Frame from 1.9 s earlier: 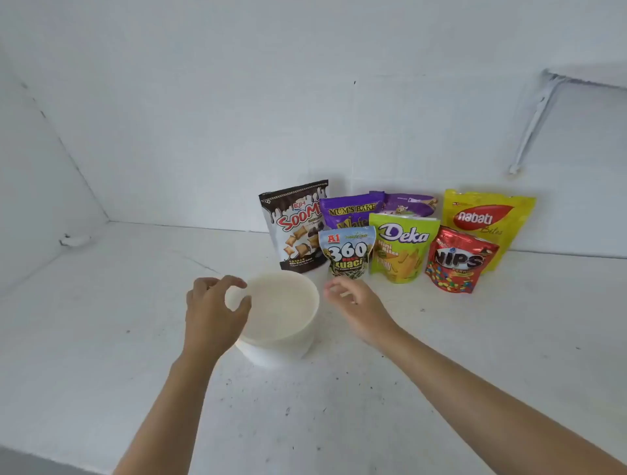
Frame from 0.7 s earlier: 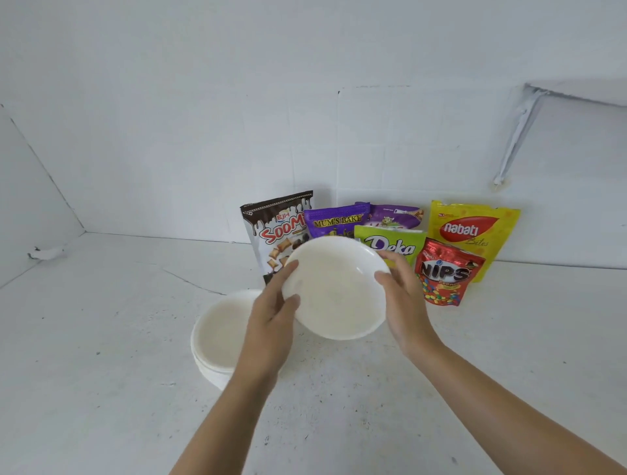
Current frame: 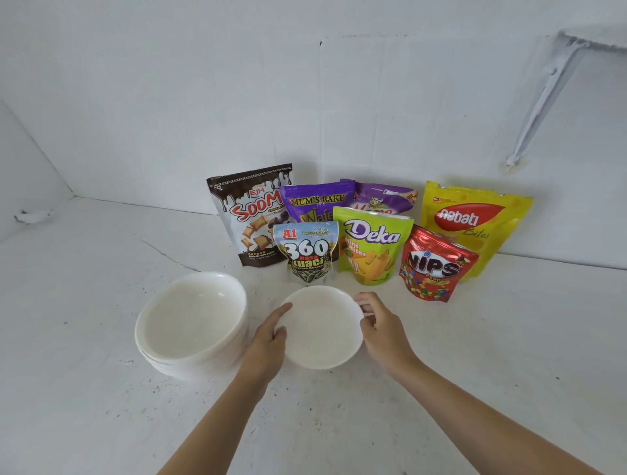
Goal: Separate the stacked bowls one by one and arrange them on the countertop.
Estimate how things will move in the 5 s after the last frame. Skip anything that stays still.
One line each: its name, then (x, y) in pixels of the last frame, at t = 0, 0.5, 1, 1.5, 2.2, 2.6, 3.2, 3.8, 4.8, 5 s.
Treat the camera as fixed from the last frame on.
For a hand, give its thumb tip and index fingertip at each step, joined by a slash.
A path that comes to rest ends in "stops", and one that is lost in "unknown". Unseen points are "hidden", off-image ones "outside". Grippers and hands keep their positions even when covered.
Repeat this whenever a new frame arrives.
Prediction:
white bowl: (191, 317) (191, 317) (198, 316) (202, 294) (418, 322) (413, 334) (396, 337) stops
white bowl: hidden hidden hidden (189, 325) (189, 325) (189, 325) (189, 325) (189, 325) (189, 286) (232, 268)
left hand: (281, 327)/(291, 304) (241, 307)/(251, 290) (167, 338)/(165, 307) (158, 315)/(164, 271) (383, 326)/(378, 291) (389, 336)/(383, 306) (334, 282)/(338, 276) (166, 327)/(162, 312) (142, 294)/(148, 265) (180, 267)/(182, 246)
right hand: (367, 320)/(352, 300) (300, 287)/(288, 285) (224, 309)/(229, 298) (251, 291)/(241, 281) (469, 320)/(447, 300) (460, 335)/(440, 318) (385, 282)/(379, 275) (225, 303)/(226, 296) (237, 281)/(221, 274) (277, 265)/(260, 252)

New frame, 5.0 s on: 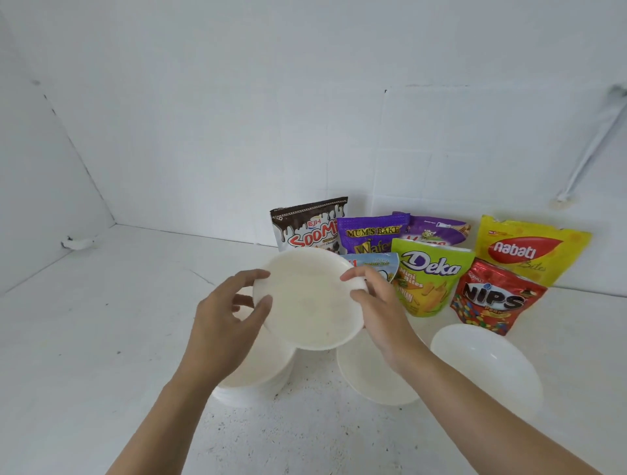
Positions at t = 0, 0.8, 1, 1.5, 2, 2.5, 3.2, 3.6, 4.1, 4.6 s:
white bowl: (310, 299) (525, 345) (543, 359) (519, 385) (519, 383) (542, 379) stops
white bowl: (257, 353) (257, 353) (257, 353) (257, 353) (257, 353) (257, 353) (247, 343) (244, 337) (244, 314) (308, 402)
left hand: (268, 297)/(271, 276) (440, 357)/(437, 334) (435, 359)/(439, 337) (403, 356)/(411, 344) (410, 343)/(416, 329) (309, 316)/(319, 310) (213, 352)/(213, 333) (200, 347)/(208, 319) (191, 318)/(205, 294) (256, 400)/(268, 365)
right hand: (355, 296)/(341, 283) (608, 347)/(579, 327) outside/(598, 343) (608, 392)/(578, 370) (582, 370)/(570, 349) (415, 313)/(410, 305) (278, 346)/(280, 318) (286, 333)/(279, 320) (294, 313)/(276, 284) (358, 379)/(339, 365)

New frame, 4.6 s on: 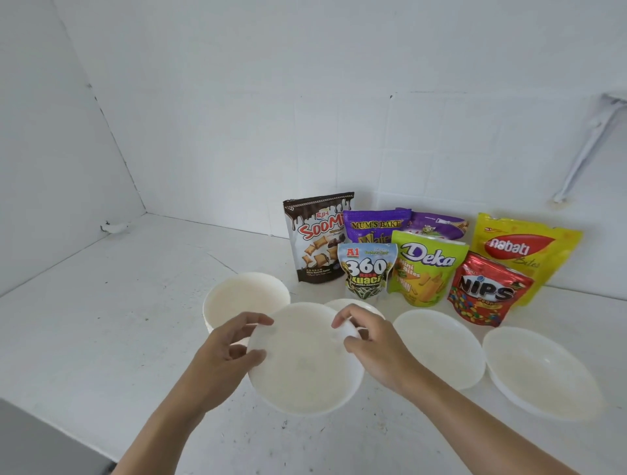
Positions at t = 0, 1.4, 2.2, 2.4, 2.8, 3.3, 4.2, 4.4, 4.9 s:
white bowl: (305, 358) (338, 421) (338, 421) (338, 421) (338, 421) (338, 421) outside outside outside
white bowl: (246, 303) (246, 303) (241, 304) (243, 304) (242, 298) (229, 337) (352, 444) (411, 459) (442, 442)
left hand: (261, 353)/(273, 324) (249, 334)/(250, 334) (212, 318)/(215, 298) (205, 320)/(217, 299) (203, 309)/(217, 282) (180, 335)/(204, 305) (290, 418)/(324, 389) (348, 431)/(381, 402) (392, 411)/(413, 396)
right hand: (349, 343)/(333, 329) (325, 336)/(332, 341) (275, 313)/(284, 296) (286, 318)/(287, 303) (285, 295)/(285, 279) (311, 335)/(306, 327) (512, 451)/(483, 431) (587, 470)/(555, 447) (609, 464)/(593, 438)

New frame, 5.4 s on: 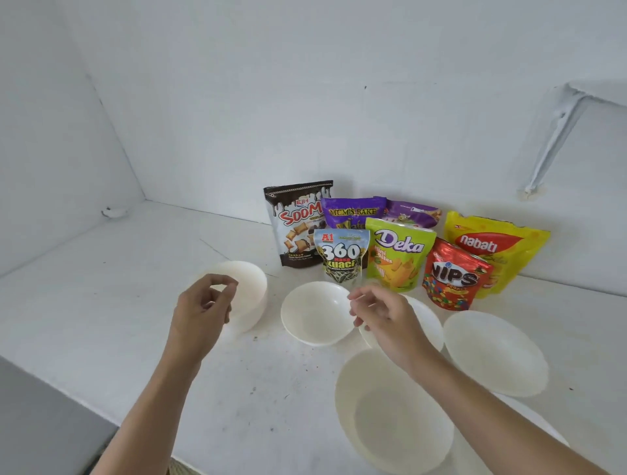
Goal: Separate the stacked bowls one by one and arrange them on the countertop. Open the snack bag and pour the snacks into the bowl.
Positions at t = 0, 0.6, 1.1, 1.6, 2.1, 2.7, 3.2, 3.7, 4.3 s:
white bowl: (235, 294) (226, 292) (229, 297) (224, 294) (220, 284) (271, 372) (280, 381) (279, 370) (279, 370)
left hand: (232, 287)/(238, 289) (198, 290)/(201, 284) (192, 302)/(201, 288) (188, 297)/(197, 287) (179, 282)/(193, 270) (229, 358)/(244, 343) (240, 368)/(253, 346) (253, 356)/(254, 343) (308, 233)/(310, 236)
right hand: (354, 304)/(349, 303) (248, 276)/(248, 266) (265, 277)/(257, 267) (269, 282)/(251, 267) (266, 263)/(251, 254) (322, 348)/(302, 335) (328, 366)/(316, 349) (306, 364)/(315, 342) (368, 240)/(368, 238)

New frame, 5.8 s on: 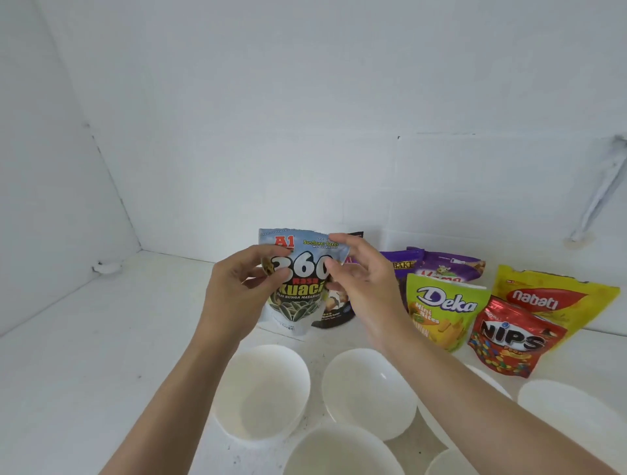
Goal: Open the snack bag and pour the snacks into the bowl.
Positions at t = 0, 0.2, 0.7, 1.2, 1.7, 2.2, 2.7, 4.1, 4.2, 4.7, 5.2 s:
360 Kuaci sunflower seed bag: (299, 280) (227, 308) (163, 440) (175, 471) outside outside outside outside outside outside outside
left hand: (287, 271)/(289, 256) (211, 295)/(210, 276) (136, 428)/(126, 401) (148, 452)/(144, 435) (140, 461)/(125, 464) (130, 462)/(151, 459) (143, 468)/(158, 459) (172, 439)/(189, 439) (160, 438)/(179, 439) outside (162, 451)/(168, 452)
right hand: (327, 260)/(328, 237) (258, 275)/(256, 253) (184, 397)/(179, 382) (188, 432)/(182, 418) (167, 451)/(157, 438) (158, 459)/(154, 446) (164, 463)/(162, 453) (204, 469)/(208, 465) (212, 461)/(219, 458) outside (212, 458)/(215, 456)

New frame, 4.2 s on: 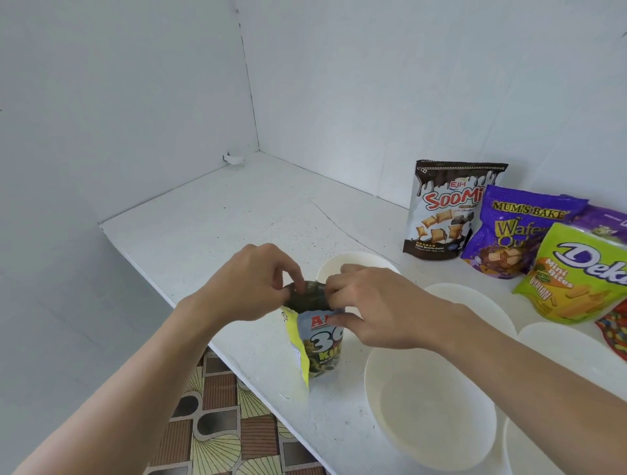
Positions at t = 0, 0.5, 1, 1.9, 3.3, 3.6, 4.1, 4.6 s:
360 Kuaci sunflower seed bag: (315, 333) (318, 338) (313, 329) (361, 248) (339, 233) (323, 226) (324, 247) (325, 221)
left hand: (288, 286)/(302, 292) (302, 322)/(308, 329) (296, 291)/(298, 295) (331, 240)/(332, 249) (300, 234)/(304, 222) (287, 217)/(293, 206) (303, 225)/(307, 217) (307, 193)/(303, 182)
right hand: (327, 315)/(329, 317) (326, 334)/(323, 331) (328, 313)/(329, 314) (380, 191)/(374, 205) (388, 210)/(398, 196) (370, 211)/(368, 200) (363, 251)/(366, 243) (366, 236)/(369, 229)

